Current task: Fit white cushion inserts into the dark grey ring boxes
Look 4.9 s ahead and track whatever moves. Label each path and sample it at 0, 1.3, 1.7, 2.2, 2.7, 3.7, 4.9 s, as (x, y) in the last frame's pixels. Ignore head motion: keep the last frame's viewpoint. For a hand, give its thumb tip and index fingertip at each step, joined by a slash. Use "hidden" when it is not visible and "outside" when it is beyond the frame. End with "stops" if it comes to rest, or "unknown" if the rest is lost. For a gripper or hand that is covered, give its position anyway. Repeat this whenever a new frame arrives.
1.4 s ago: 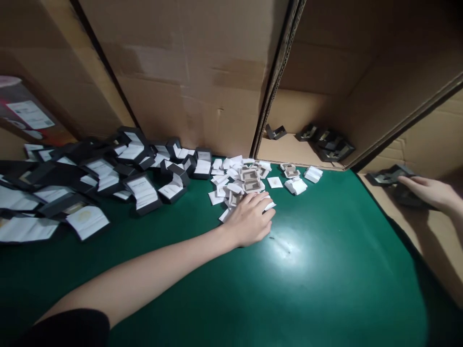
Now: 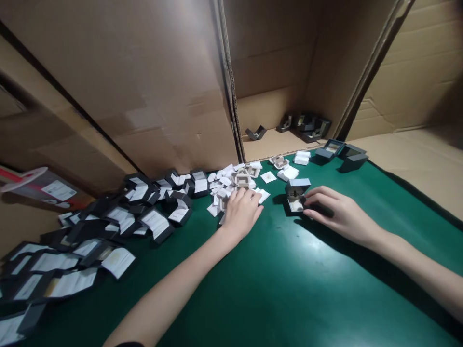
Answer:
white liner strip: (262, 196) (282, 196) (270, 184) (279, 195) (301, 232) (295, 201) (292, 207)
white liner strip: hidden (290, 206) (300, 203) (315, 179) stops
left hand: (262, 206)/(260, 199) (278, 199)/(272, 202) (263, 188)/(260, 190) (272, 197)/(269, 194) (286, 224)/(284, 231) (288, 231)/(295, 225) (290, 233)/(294, 229)
right hand: (308, 212)/(308, 208) (313, 221)/(299, 220) (322, 208)/(313, 208) (333, 191)/(325, 189) (307, 231)/(301, 224) (315, 213)/(301, 208) (310, 218)/(292, 216)

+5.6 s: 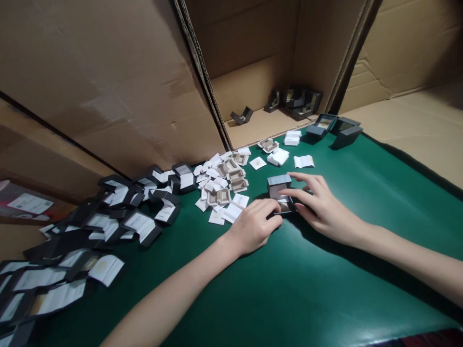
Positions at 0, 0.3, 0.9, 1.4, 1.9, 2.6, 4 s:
dark grey ring box: (281, 194) (282, 194) (281, 194) (280, 194) (280, 194) (280, 194) (269, 180)
white liner strip: (280, 194) (281, 193) (278, 192) (278, 191) (278, 191) (278, 191) (267, 178)
white liner strip: (304, 161) (304, 161) (304, 161) (303, 163) (288, 167) (298, 167) (296, 171)
white cushion insert: (278, 157) (278, 157) (278, 157) (278, 157) (278, 157) (278, 157) (292, 173)
left hand: (273, 220)/(275, 222) (271, 220)/(274, 223) (272, 222)/(281, 218) (273, 223)/(280, 218) (273, 222)/(280, 218) (273, 222)/(280, 218) (270, 214)/(279, 200)
right hand: (301, 205)/(281, 196) (302, 205)/(285, 194) (299, 206)/(282, 194) (308, 174)/(300, 163) (290, 175)/(283, 168) (302, 170)/(295, 166) (293, 179)/(294, 169)

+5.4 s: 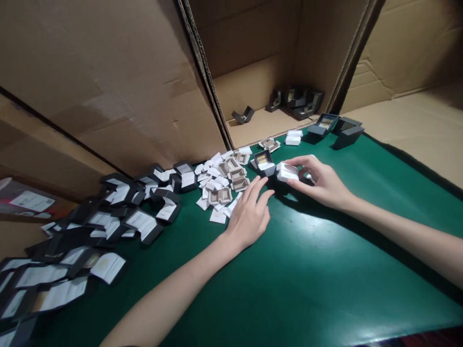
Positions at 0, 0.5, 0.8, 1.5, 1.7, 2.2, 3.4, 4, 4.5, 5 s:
dark grey ring box: (264, 164) (264, 164) (264, 164) (272, 172) (274, 173) (274, 175) (274, 189) stops
white cushion insert: (287, 173) (289, 169) (279, 176) (281, 180) (281, 181) (281, 183) (268, 199) stops
left hand: (266, 207)/(273, 193) (267, 208)/(271, 191) (264, 205)/(261, 179) (268, 210)/(275, 203) (269, 212)/(276, 205) (269, 212)/(272, 210) (270, 205)/(266, 197) (268, 204)/(264, 203) (270, 207)/(267, 203) (267, 207)/(266, 207)
right hand: (289, 182)/(287, 167) (289, 178)/(288, 164) (282, 183)/(279, 168) (285, 188)/(281, 182) (285, 189)/(281, 186) (282, 191)/(277, 189) (283, 195)/(276, 195) (281, 198)/(282, 200) (281, 199)/(284, 200) (282, 202)/(285, 202)

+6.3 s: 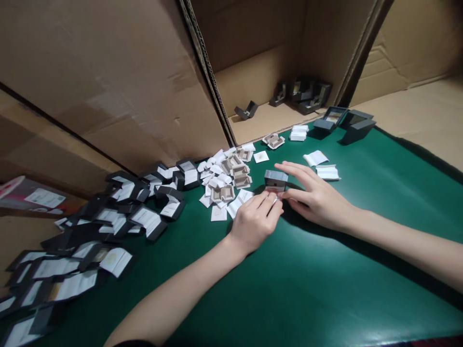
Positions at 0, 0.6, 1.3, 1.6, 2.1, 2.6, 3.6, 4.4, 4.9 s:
dark grey ring box: (276, 185) (275, 187) (274, 185) (267, 184) (260, 183) (262, 183) (267, 186) (276, 191) (280, 191)
white cushion insert: hidden (273, 199) (275, 197) (269, 192) (262, 188) (263, 188) (267, 192) (274, 197) (284, 199)
white square lid pad: (261, 157) (261, 157) (264, 159) (280, 166) (282, 171) (282, 165) (286, 167) (277, 182) (277, 182)
white liner strip: (315, 158) (312, 167) (317, 152) stops
left hand: (278, 212)/(279, 202) (271, 211)/(277, 201) (271, 210)/(278, 198) (269, 207)/(274, 193) (259, 200)/(268, 184) (260, 202)/(269, 186) (259, 204)/(274, 189) (265, 205)/(287, 195) (274, 213)/(293, 205)
right hand: (292, 196)/(282, 198) (307, 172)/(301, 171) (280, 175)/(269, 167) (283, 168)/(285, 166) (285, 173)/(285, 173) (292, 171)/(282, 167) (287, 169)/(288, 162) (280, 180)/(281, 180) (275, 184)/(278, 170)

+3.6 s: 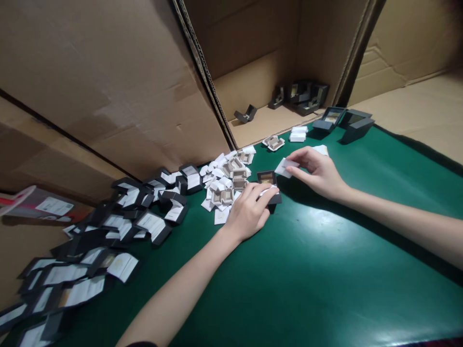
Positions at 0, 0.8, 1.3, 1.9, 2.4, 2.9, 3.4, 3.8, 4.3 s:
dark grey ring box: (268, 187) (278, 192) (282, 192) (281, 192) (280, 194) (280, 196) (163, 181) hidden hidden
dark grey ring box: (328, 120) (328, 120) (328, 120) (328, 120) (328, 120) (328, 120) (328, 120) (328, 120) (322, 130)
white cushion insert: (269, 193) (276, 198) (285, 199) (286, 200) (280, 202) hidden hidden hidden hidden
white square lid pad: (286, 168) (278, 183) (278, 183) (276, 185) (277, 185) (278, 189) hidden hidden hidden
left hand: (262, 205)/(276, 190) (267, 206)/(289, 196) (277, 213)/(295, 205) (279, 215)/(295, 206) (272, 214)/(285, 201) (274, 216)/(282, 204) (166, 183)/(167, 173) (197, 180)/(198, 166) (252, 200)/(255, 183)
right hand: (287, 170)/(289, 163) (281, 181)/(283, 181) (277, 185)/(279, 172) (281, 189)/(277, 177) (279, 185)/(281, 181) (286, 173)/(277, 180) (278, 183)/(280, 194) (280, 181)/(281, 192) (311, 151)/(311, 136)

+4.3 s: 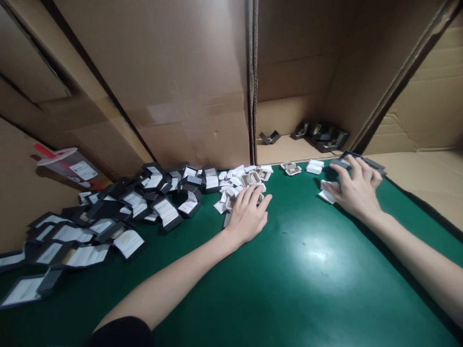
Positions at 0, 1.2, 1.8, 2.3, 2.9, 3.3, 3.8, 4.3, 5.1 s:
dark grey ring box: (341, 167) (299, 189) (299, 189) (296, 205) stops
white liner strip: (327, 196) (327, 196) (321, 196) (317, 214) (303, 202) (305, 205) (300, 205) (307, 204) (307, 201)
left hand: (264, 212)/(270, 197) (267, 216)/(273, 212) (289, 242)/(302, 235) (284, 237)/(300, 221) (283, 232)/(294, 219) stops
right hand: (326, 183)/(329, 170) (329, 192)/(323, 193) (323, 188)/(327, 192) (305, 202)/(307, 210) (311, 203)/(310, 197) (310, 201)/(306, 196) (309, 204)/(306, 200) (313, 201)/(306, 193) (312, 200)/(314, 196)

